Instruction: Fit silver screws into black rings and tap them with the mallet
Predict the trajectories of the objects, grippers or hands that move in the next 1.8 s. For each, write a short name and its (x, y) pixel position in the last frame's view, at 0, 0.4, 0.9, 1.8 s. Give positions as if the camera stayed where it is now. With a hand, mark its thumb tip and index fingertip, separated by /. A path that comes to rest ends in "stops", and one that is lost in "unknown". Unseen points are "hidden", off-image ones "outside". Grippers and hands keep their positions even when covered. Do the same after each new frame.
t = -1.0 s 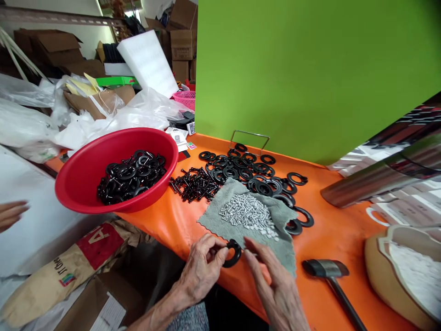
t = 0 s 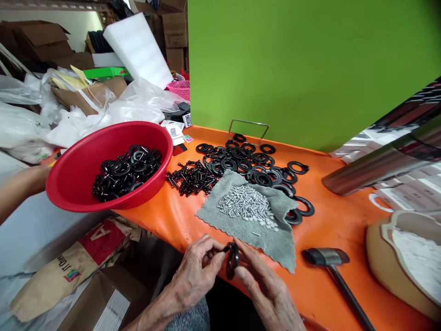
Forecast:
black ring with pin: (232, 260) (225, 258) (225, 263) (220, 259)
small silver screw: (256, 234) (257, 232) (236, 258) hidden
right hand: (241, 262)/(237, 240) (259, 235)/(256, 237) (241, 259)/(244, 272) (232, 263)/(227, 246)

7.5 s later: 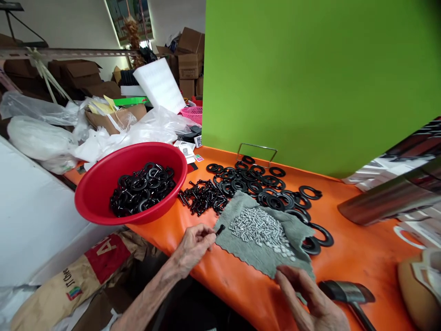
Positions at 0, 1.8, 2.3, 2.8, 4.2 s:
black ring: hidden hidden (287, 205) (245, 275) (249, 283)
short black pin: (220, 230) hidden hidden (283, 292) (276, 292)
left hand: (215, 234)/(216, 238) (269, 218)/(272, 223) (276, 202)/(282, 204) (254, 298)/(245, 271) (256, 302)/(256, 272)

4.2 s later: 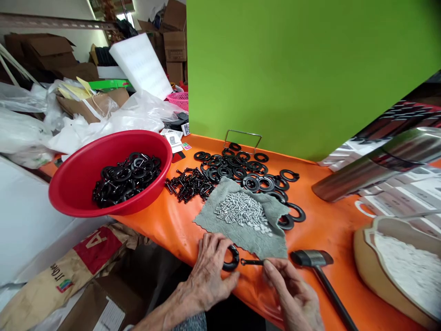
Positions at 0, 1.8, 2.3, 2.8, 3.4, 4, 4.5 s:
black ring: (229, 257) (228, 256) (229, 257) (228, 261) (219, 252) (221, 251) (226, 247)
short black pin: (252, 262) (231, 254) (231, 255) (229, 258) (217, 246) (221, 246) hidden
left hand: (236, 272)/(236, 248) (226, 253)/(230, 263) (226, 253)/(230, 261) (224, 259)/(229, 265) (214, 246)/(216, 253) (220, 247)/(219, 254) (225, 246)/(225, 247)

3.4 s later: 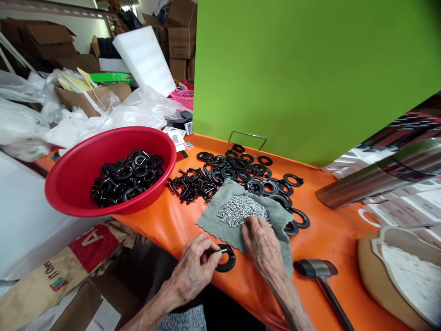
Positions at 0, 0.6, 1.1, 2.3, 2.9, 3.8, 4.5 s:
black ring: (225, 257) (227, 257) (233, 253) (227, 272) (226, 275) stops
short black pin: (223, 251) (227, 251) hidden (227, 261) (225, 265) hidden (225, 267)
left hand: (219, 251)/(221, 258) (227, 253)/(225, 260) (232, 253)/(231, 253) (229, 260)/(228, 267) (224, 263)/(225, 270) (221, 267)/(224, 270) (221, 268)/(224, 271)
right hand: (247, 225)/(244, 225) (255, 236)/(252, 234) (229, 267)/(233, 241) (262, 243)/(256, 236) (257, 241)/(257, 245) (238, 277)/(239, 285) (235, 284)/(230, 259)

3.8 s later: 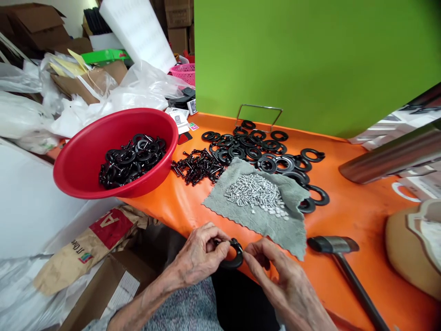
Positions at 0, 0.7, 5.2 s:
black ring: (232, 254) (231, 252) (240, 233)
left hand: (228, 244)/(231, 246) (227, 244)/(232, 248) (232, 231)/(242, 224)
right hand: (246, 252)/(247, 260) (243, 259)/(237, 237) (318, 267)/(309, 249)

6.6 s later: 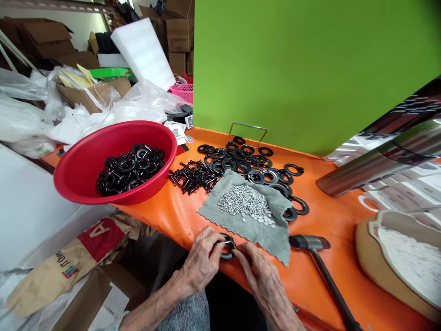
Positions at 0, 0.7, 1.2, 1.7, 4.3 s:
black ring: (226, 246) (229, 239) (226, 252) (221, 252) (220, 263)
left hand: (222, 242)/(228, 248) (226, 236)/(228, 237) (223, 242)/(223, 250) (222, 240)/(219, 249) (227, 274)/(230, 263)
right hand: (237, 251)/(236, 257) (226, 253)/(230, 229) (227, 262)/(224, 240) (249, 246)/(243, 234) (227, 257)/(224, 267)

